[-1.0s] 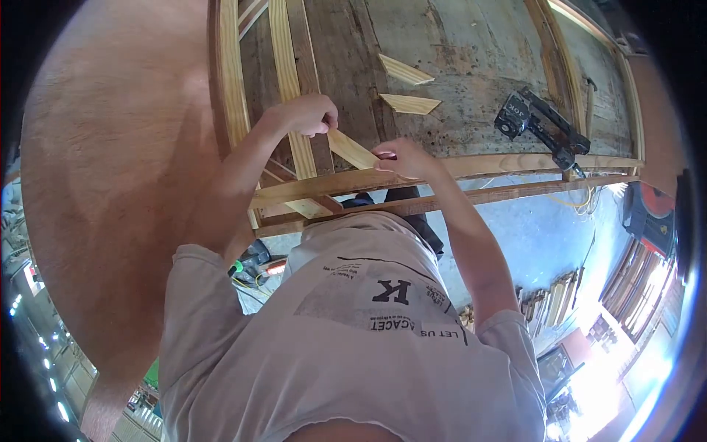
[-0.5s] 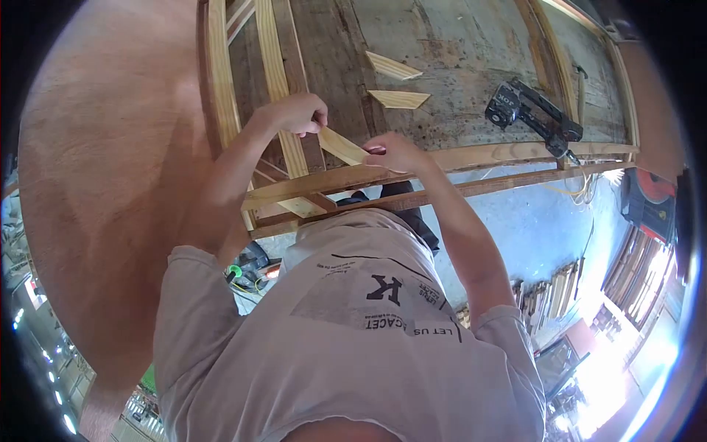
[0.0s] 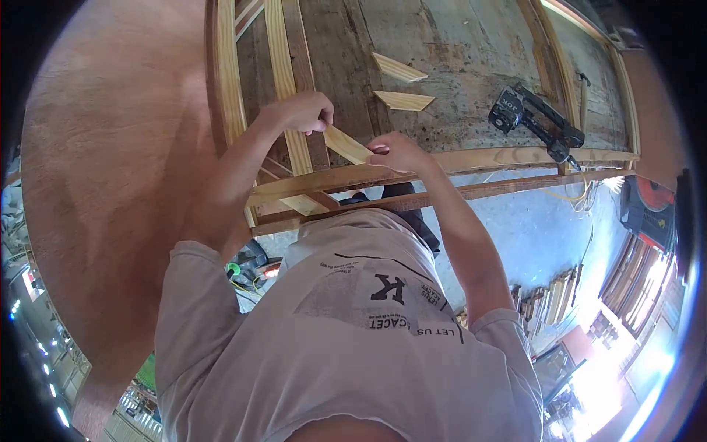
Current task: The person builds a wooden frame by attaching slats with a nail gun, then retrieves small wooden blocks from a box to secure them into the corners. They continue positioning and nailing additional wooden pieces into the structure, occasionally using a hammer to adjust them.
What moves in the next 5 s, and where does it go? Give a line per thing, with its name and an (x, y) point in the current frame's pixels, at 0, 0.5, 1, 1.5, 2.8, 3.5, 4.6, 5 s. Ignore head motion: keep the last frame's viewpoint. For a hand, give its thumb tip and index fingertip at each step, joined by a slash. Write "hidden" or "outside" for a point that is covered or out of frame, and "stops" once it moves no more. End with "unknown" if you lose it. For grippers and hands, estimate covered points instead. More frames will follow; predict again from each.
angle-cut wooden brace block: (347, 146) (349, 147) (359, 153) (359, 151) (364, 141) (361, 142) (360, 142) (342, 128)
black JOK pneumatic nail gun: (534, 122) (534, 122) (534, 122) (529, 115) (415, 83) (407, 85) (416, 79) (410, 81)
left hand: (322, 128)/(325, 124) (322, 134)/(326, 128) (355, 162)/(358, 143) (356, 160)/(357, 140) (352, 158)/(355, 139) (352, 154)/(354, 139) (351, 155)/(355, 140) (286, 127)/(278, 123)
right hand: (369, 162)/(367, 153) (370, 164)/(368, 153) (371, 164)/(369, 154) (526, 126)/(530, 107) (424, 92)/(430, 109) (417, 92)/(422, 112) (425, 88)/(421, 109) (417, 84)/(400, 102)

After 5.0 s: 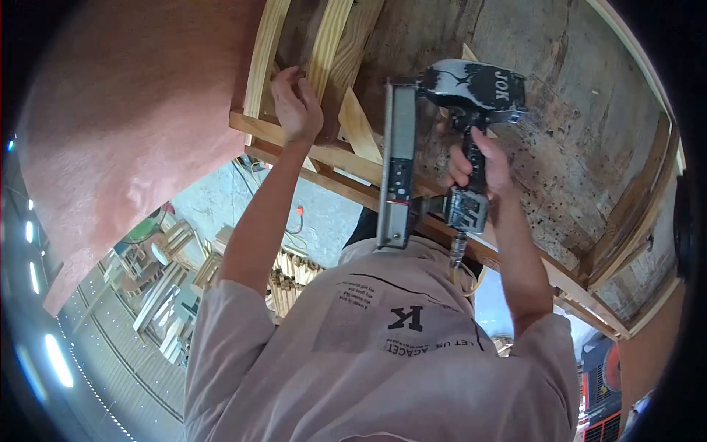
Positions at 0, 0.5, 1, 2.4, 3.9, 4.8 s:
black JOK pneumatic nail gun: (453, 135) (431, 147) (433, 149) (289, 183) (296, 181) (300, 160)
left hand: (307, 81)/(301, 72) (299, 76)/(297, 69) (299, 77)/(296, 69) (331, 63)/(329, 55) (327, 64)/(330, 56) (303, 303)/(299, 297)
right hand: (475, 126)/(442, 130) (453, 132)/(419, 136) (453, 133)/(421, 138) (403, 177)/(397, 171) (414, 152)/(407, 171) (430, 119)/(446, 84)

